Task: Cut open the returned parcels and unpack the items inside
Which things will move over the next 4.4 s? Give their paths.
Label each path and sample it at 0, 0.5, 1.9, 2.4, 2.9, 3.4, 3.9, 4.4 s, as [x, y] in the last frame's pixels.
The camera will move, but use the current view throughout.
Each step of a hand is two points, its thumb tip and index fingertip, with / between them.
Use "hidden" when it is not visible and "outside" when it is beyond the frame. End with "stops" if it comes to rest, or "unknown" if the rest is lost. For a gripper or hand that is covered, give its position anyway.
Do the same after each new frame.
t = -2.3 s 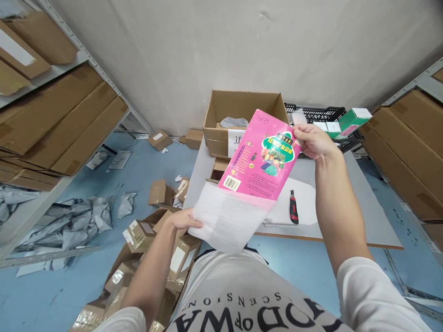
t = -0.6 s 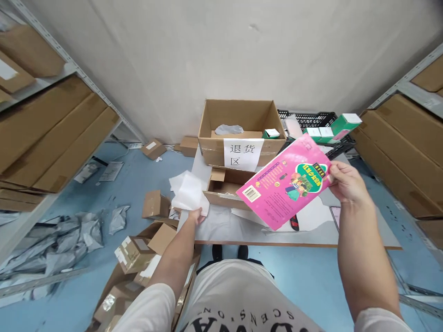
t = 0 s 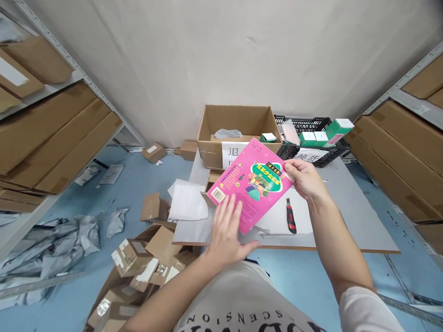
pink children's book: [251, 184] [241, 168] [249, 193] [299, 139] [306, 123] [298, 127] [290, 131] [290, 131]
small open cardboard box: [215, 184] [215, 184] [215, 184] [215, 184] [215, 184] [215, 184] [215, 184] [232, 190]
left hand: [252, 235]/[239, 205] [220, 196]/[219, 183] [219, 188]/[235, 190] [221, 194]/[230, 189] [212, 199]/[222, 193] [201, 193]/[220, 186] [211, 199]/[219, 191] [208, 205]/[208, 194]
right hand: [283, 166]/[281, 167] [255, 181]/[267, 145] [271, 206]/[263, 192] [311, 150]/[311, 143] [305, 127]/[309, 119] unknown

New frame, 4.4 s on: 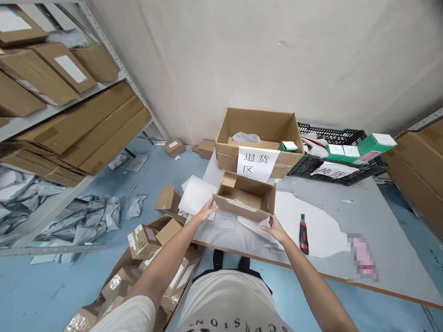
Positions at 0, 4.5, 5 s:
small open cardboard box: [245, 197] [184, 182] [184, 182]

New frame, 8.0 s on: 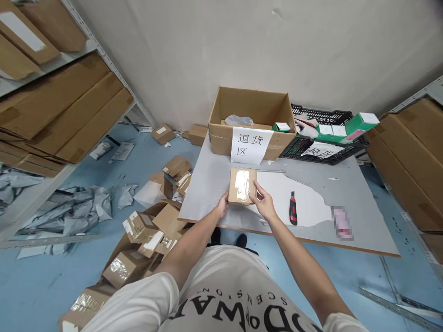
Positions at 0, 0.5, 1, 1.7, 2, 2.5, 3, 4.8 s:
left hand: [228, 192]/[235, 193] [236, 199]/[238, 200] [230, 197]/[238, 200] [235, 157]/[243, 169] [226, 160]/[236, 173] [213, 180]/[224, 184] [221, 185]/[226, 182] [220, 179]/[228, 178]
right hand: [250, 195]/[254, 181] [249, 194]/[252, 180] [260, 192]/[253, 189] [270, 212]/[256, 207] [281, 192]/[267, 192] [275, 186]/[268, 185] [264, 196]/[261, 190] [280, 185]/[269, 183]

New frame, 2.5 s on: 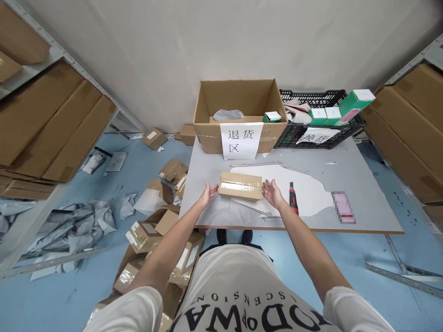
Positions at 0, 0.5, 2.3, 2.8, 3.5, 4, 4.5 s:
red and black utility knife: [293, 198] [293, 198] [293, 198] [293, 198] [292, 195] [289, 195] [278, 196]
left hand: [206, 183]/[219, 184] [215, 187]/[221, 183] [212, 182]/[222, 179] [213, 178]/[228, 181] [237, 193]/[225, 173] [244, 202]/[239, 176] [241, 202]/[238, 174]
right hand: [271, 181]/[265, 180] [261, 192]/[258, 187] [276, 180]/[265, 179] [276, 178]/[260, 186] [289, 200]/[300, 196] [290, 206]/[294, 197] [279, 198]/[278, 191]

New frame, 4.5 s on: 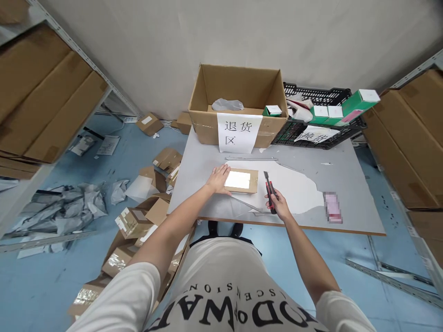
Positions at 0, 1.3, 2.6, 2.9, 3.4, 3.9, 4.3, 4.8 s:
red and black utility knife: [270, 193] [270, 197] [241, 174] [226, 174] [223, 172] [240, 176] [263, 178] [278, 186]
left hand: [233, 196]/[232, 168] [231, 194]/[231, 168] [228, 203]/[231, 188] [227, 201]/[229, 186] [224, 193]/[229, 185] stops
right hand: [271, 195]/[271, 187] [271, 199]/[267, 192] [253, 178]/[246, 168] [237, 176]/[227, 170] [241, 177]/[228, 173] [254, 180]/[244, 175] [276, 182]/[263, 177] [291, 191]/[280, 183]

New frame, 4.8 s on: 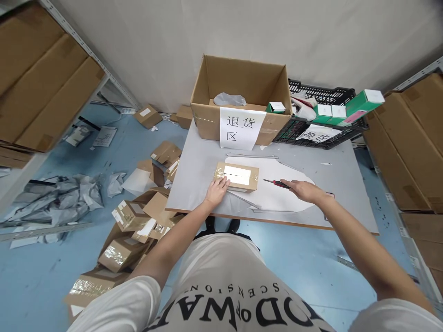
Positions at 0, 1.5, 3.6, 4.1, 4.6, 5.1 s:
red and black utility knife: [281, 184] [255, 157] [258, 155] [261, 177] [266, 179] [263, 185]
left hand: [224, 189]/[231, 181] [202, 190]/[213, 185] [201, 170]/[196, 169] [203, 159]/[216, 163] [225, 171]/[219, 153] [225, 182]/[227, 158]
right hand: [292, 190]/[281, 181] [256, 156]/[255, 155] [259, 158]/[257, 155] [262, 179]/[261, 177] [265, 179]/[264, 178] [265, 186]/[263, 185]

